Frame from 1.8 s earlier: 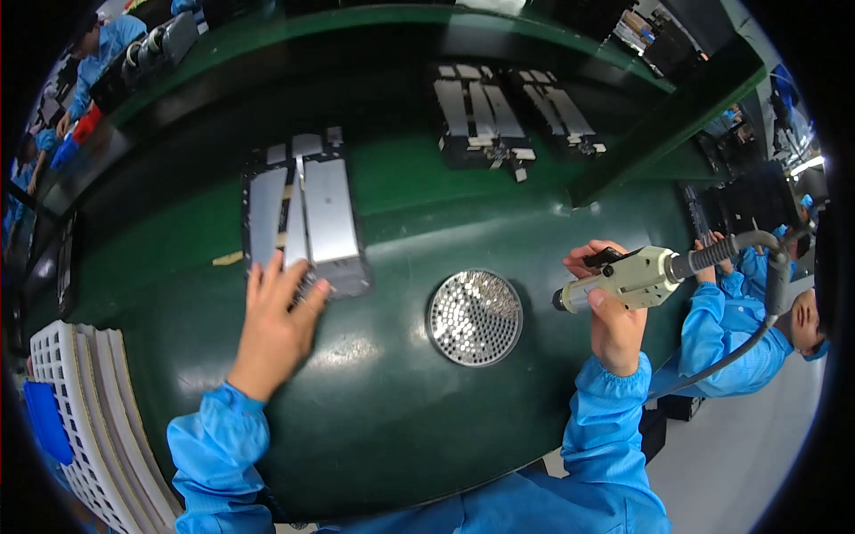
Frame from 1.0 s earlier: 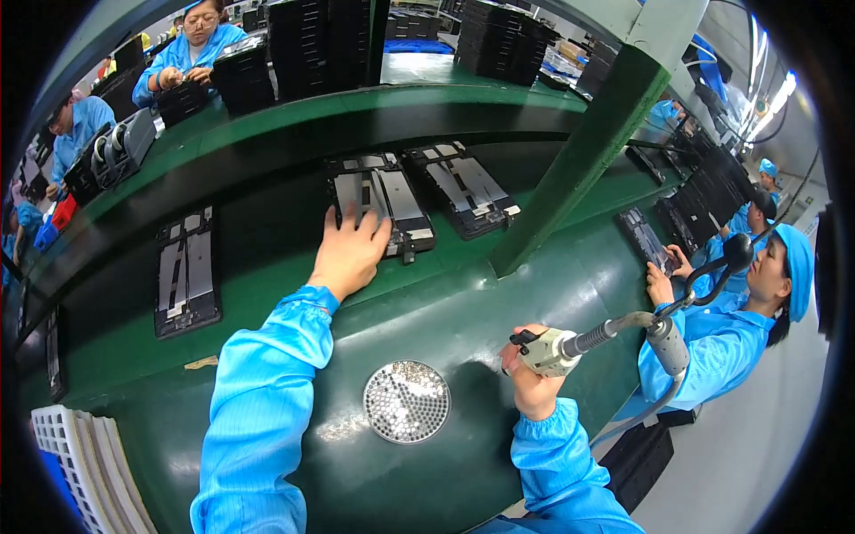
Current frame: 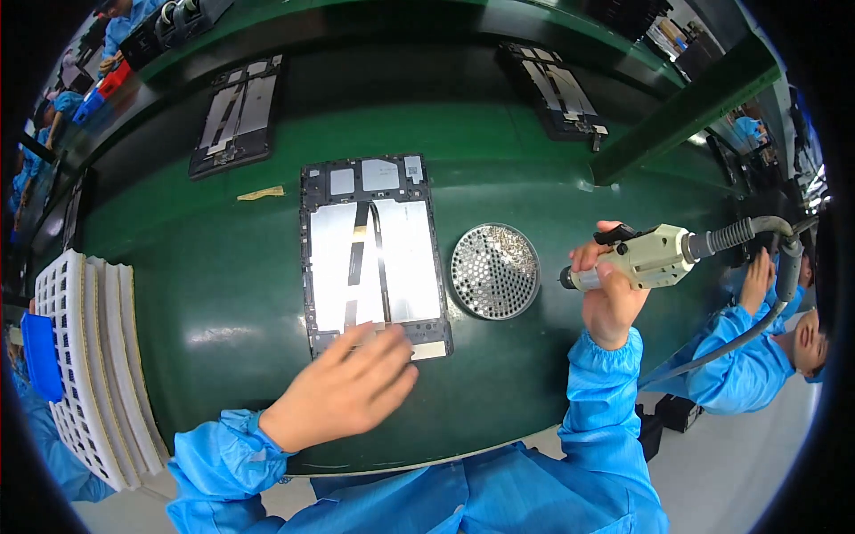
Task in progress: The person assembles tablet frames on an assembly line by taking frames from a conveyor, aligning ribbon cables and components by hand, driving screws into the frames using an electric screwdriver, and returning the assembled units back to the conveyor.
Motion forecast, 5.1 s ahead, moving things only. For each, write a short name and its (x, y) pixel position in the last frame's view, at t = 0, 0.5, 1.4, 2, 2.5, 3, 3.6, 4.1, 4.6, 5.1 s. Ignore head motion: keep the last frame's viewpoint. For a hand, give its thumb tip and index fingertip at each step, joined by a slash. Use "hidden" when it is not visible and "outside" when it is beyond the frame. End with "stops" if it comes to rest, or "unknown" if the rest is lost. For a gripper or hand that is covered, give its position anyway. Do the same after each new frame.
beige electric screwdriver: (647, 259) (644, 305) (618, 291) (570, 336) (564, 344) (503, 353) (561, 299) (614, 251) (732, 332) (744, 318)
black and silver tablet frame: (373, 260) (375, 248) (372, 245) (372, 243) (371, 247) (389, 229) (415, 244) (475, 253) (466, 242) (431, 246)
left hand: (380, 385)/(399, 357) (418, 367)/(426, 349) (413, 370)/(421, 358) (432, 357)/(436, 335) (433, 359)/(440, 338) (420, 360)/(432, 342) (410, 362)/(439, 336) (435, 364)/(459, 340) (455, 389)/(487, 363) (480, 417)/(513, 390)
right hand: (600, 264)/(607, 223) (588, 319)/(590, 259) (550, 296)/(557, 256) (499, 353)/(511, 304) (488, 356)/(495, 309) (449, 354)/(459, 317) (498, 306)/(512, 264) (575, 252)/(586, 227) (648, 318)/(671, 284) (659, 324)/(676, 277)

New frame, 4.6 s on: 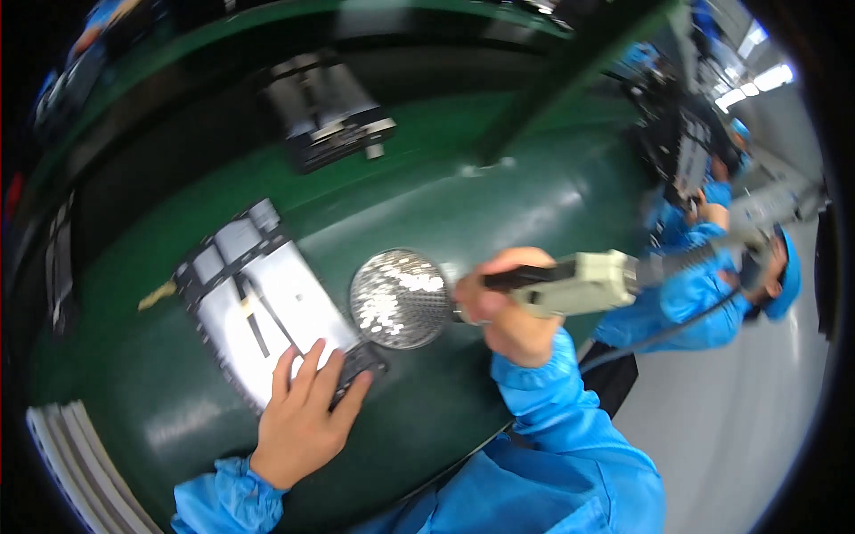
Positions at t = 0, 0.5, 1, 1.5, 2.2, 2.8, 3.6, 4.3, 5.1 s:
beige electric screwdriver: (577, 286) (560, 286) (589, 280) (598, 283) (582, 429) (563, 418) (652, 355) (641, 294) (650, 276)
black and silver tablet frame: (271, 310) (232, 318) (233, 316) (249, 326) (258, 332) (258, 334) (262, 338) (271, 323) (299, 300)
left hand: (342, 405)/(354, 377) (357, 424)/(373, 397) (378, 431)/(392, 400) (401, 419)/(413, 387) (396, 445)/(388, 437) (399, 424)/(396, 414) (394, 414)/(398, 395) (395, 421)/(395, 408) (382, 433)/(382, 401)
right hand: (471, 301)/(483, 265) (464, 315)/(468, 268) (491, 314)/(497, 270) (517, 312)/(526, 266) (460, 446)/(458, 408) (454, 432)/(446, 396) (559, 378)/(577, 317) (563, 319)/(569, 264) (575, 300)/(585, 252)

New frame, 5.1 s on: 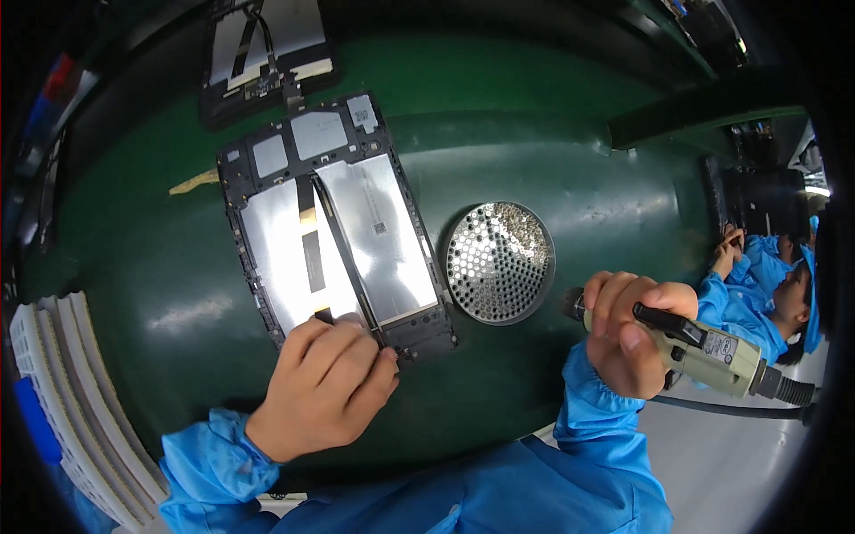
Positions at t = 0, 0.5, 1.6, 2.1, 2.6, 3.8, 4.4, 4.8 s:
beige electric screwdriver: (704, 354) (689, 340) (673, 318) (668, 310) (651, 307) (676, 312) (680, 321) (682, 324)
black and silver tablet frame: (334, 238) (329, 276) (383, 175) (309, 11) stops
black and silver tablet frame: (269, 47) (269, 47) (269, 47) (269, 47) (162, 63) (347, 314) (345, 292) (342, 275)
left hand: (380, 382)/(392, 355) (339, 371)/(354, 336) (314, 265)/(323, 230) (256, 131)/(254, 63) (160, 149)/(155, 98) (389, 419)/(399, 405) (411, 387)/(420, 373) (409, 384)/(416, 377)
right hand: (625, 336)/(658, 294) (615, 325)/(643, 290) (600, 302)/(629, 274) (605, 294)/(632, 273) (584, 290)/(609, 270) (602, 301)/(626, 267) (608, 304)/(628, 266) (611, 308)/(632, 266)

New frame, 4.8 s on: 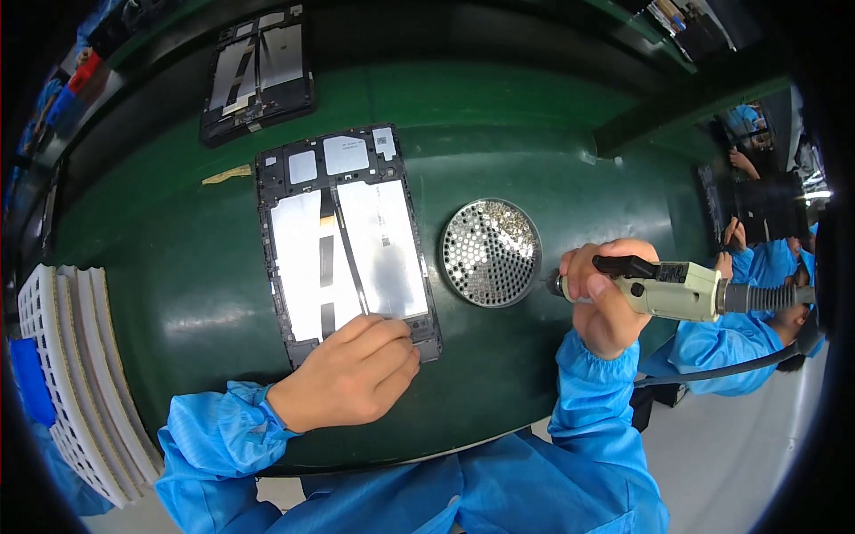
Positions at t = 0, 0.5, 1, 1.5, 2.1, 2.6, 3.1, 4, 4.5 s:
beige electric screwdriver: (665, 290) (660, 316) (627, 285) (618, 259) (599, 331) (596, 322) (593, 319) (635, 277) (632, 275)
black and silver tablet frame: (346, 247) (346, 237) (342, 224) (344, 221) (343, 228) (344, 228) (349, 227) stops
left hand: (405, 368)/(412, 358) (402, 364)/(426, 343) (408, 361)/(431, 336) (409, 353)/(430, 329) (418, 351)/(431, 327) (422, 348)/(434, 326) (423, 349)/(438, 327) (417, 349)/(436, 330) (416, 348)/(435, 329)
right hand: (593, 281)/(610, 240) (571, 303)/(595, 264) (532, 284)/(551, 248) (522, 270)/(542, 232) (489, 343)/(509, 296) (490, 338)/(505, 291) (494, 343)/(507, 291) (556, 288)/(570, 248) (552, 285)/(568, 245)

